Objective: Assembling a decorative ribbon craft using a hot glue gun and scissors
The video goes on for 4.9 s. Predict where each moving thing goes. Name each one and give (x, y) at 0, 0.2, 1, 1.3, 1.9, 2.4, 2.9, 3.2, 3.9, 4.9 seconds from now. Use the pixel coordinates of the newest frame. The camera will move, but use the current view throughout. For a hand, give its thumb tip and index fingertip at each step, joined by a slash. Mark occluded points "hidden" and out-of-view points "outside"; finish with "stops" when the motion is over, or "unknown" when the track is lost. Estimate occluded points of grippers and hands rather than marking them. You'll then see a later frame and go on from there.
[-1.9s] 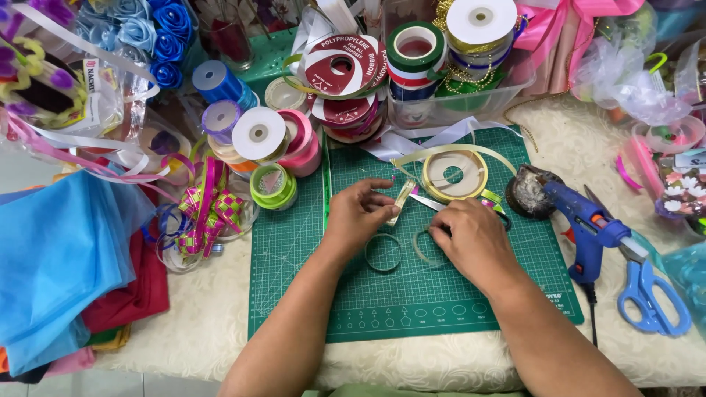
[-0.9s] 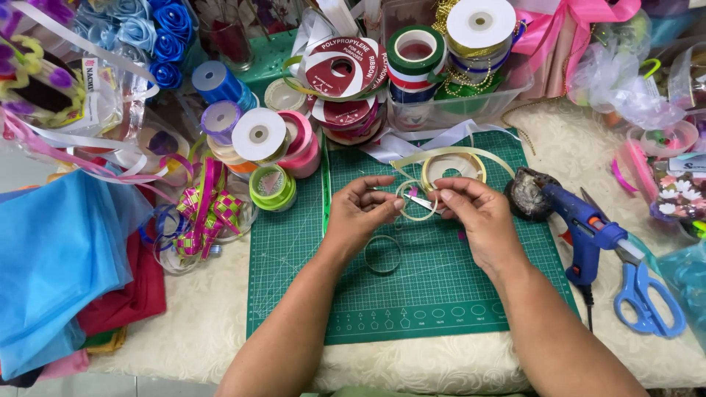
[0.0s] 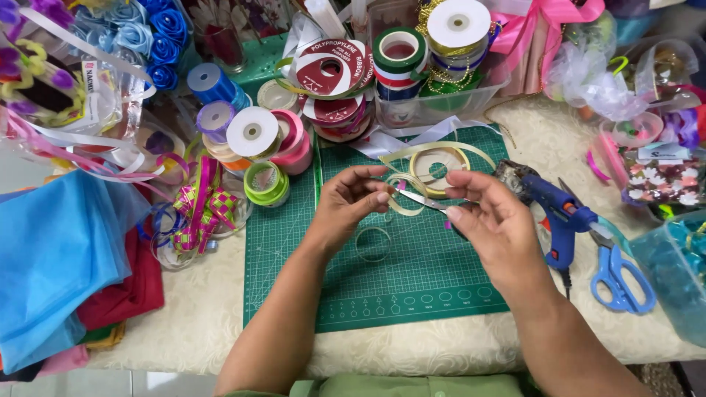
gold striped ribbon loop: (406, 195) (436, 245) (463, 299) (460, 260) (454, 260) (415, 243) (405, 234) stops
blue hot glue gun: (560, 212) (560, 212) (560, 212) (560, 212) (560, 212) (560, 212) (580, 241) (487, 281) (466, 271) (465, 270)
left hand: (392, 200)/(388, 171) (416, 246)/(427, 203) (439, 289)/(443, 256) (446, 290)/(432, 251) (436, 274)/(431, 265) (406, 256)/(399, 243) (392, 249)/(388, 234) (391, 248)/(384, 234) (389, 248)/(385, 234) (386, 243)/(382, 231)
right hand: (444, 213)/(451, 176) (461, 250)/(453, 211) (451, 279)/(450, 271) (470, 240)/(476, 241) (462, 240)/(468, 242) (575, 246)/(610, 229) (569, 262)/(560, 258) (485, 300)/(486, 280) (463, 290)/(468, 280) (460, 288)/(467, 290)

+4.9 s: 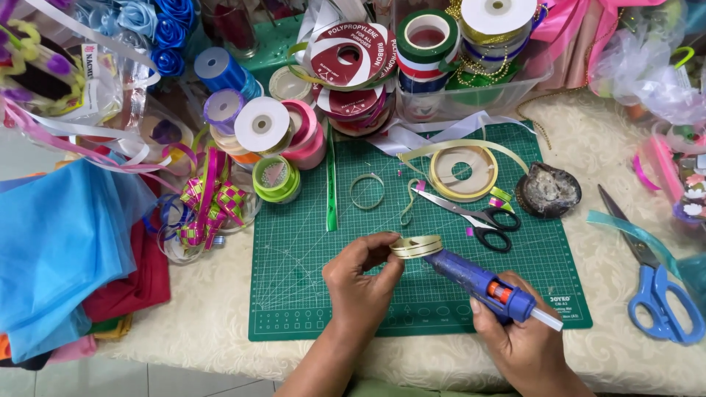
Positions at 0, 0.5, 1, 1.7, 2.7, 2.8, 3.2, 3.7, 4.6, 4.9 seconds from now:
gold striped ribbon loop: (416, 246) (417, 246) (417, 245) (399, 248) (412, 242) (412, 241) (416, 241) (409, 239) stops
blue hot glue gun: (483, 286) (485, 285) (482, 286) (595, 260) (599, 217) stops
left hand: (397, 251)/(394, 238) (398, 251)/(395, 238) (397, 251)/(395, 237) (391, 244)/(386, 233) (400, 247)/(386, 207) stops
right hand: (476, 303)/(484, 305) (476, 305)/(484, 297) (476, 303)/(483, 298) (573, 275)/(585, 281) (456, 265)/(456, 212) (439, 259)/(438, 202) (422, 252)/(418, 203) (421, 243)/(419, 206) stops

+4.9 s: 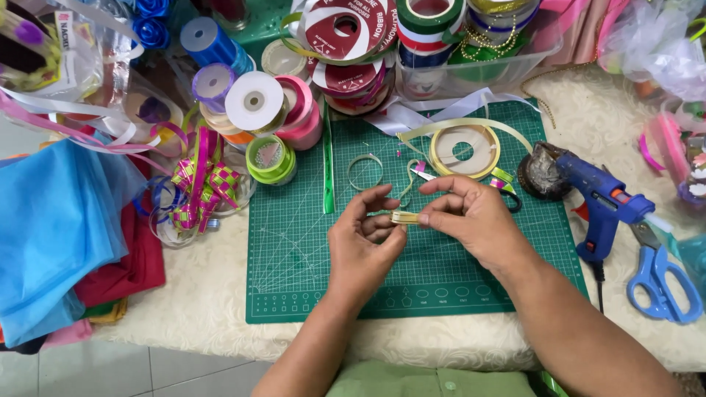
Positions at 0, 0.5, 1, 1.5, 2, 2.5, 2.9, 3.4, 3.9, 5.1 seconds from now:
gold striped ribbon loop: (407, 218) (401, 225) (398, 214) (393, 192) stops
gold striped ribbon loop: (365, 172) (365, 172) (365, 172) (365, 172) (363, 162) (438, 222) (426, 216) (430, 210) (470, 222) (407, 230)
blue hot glue gun: (606, 197) (606, 197) (606, 197) (606, 197) (606, 197) (606, 197) (606, 197) (644, 195) (527, 194) (503, 278)
left hand: (402, 229)/(388, 191) (402, 229)/(387, 190) (390, 216)/(387, 184) (352, 180)/(364, 169) (363, 185)/(362, 182) (421, 239)/(422, 241) (416, 237)/(416, 239) (419, 237)/(426, 228) (456, 258)/(462, 250) (393, 237)/(393, 251)
right hand: (423, 223)/(420, 190) (418, 229)/(413, 195) (420, 215)/(422, 174) (454, 184)/(451, 166) (419, 222)/(410, 210) (450, 231)/(447, 214) (605, 251)/(651, 262) (608, 210)/(595, 220) (466, 226)/(482, 206) (496, 296)/(496, 277)

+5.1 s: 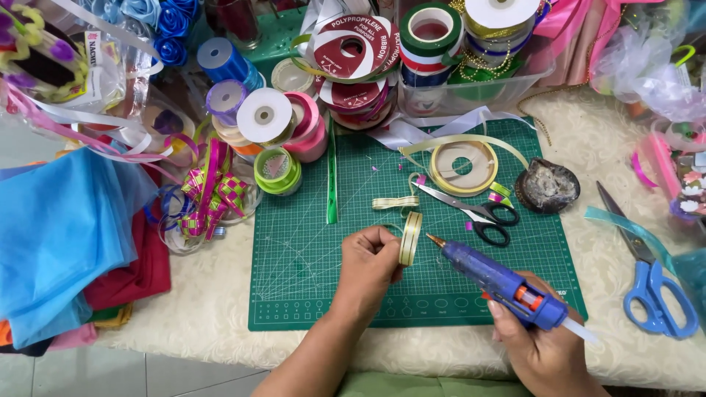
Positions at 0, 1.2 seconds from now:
gold striped ribbon loop: (410, 238) (432, 251)
left hand: (397, 246)/(396, 259) (413, 250)/(408, 267)
right hand: (498, 305)/(498, 286) (484, 302)/(489, 292)

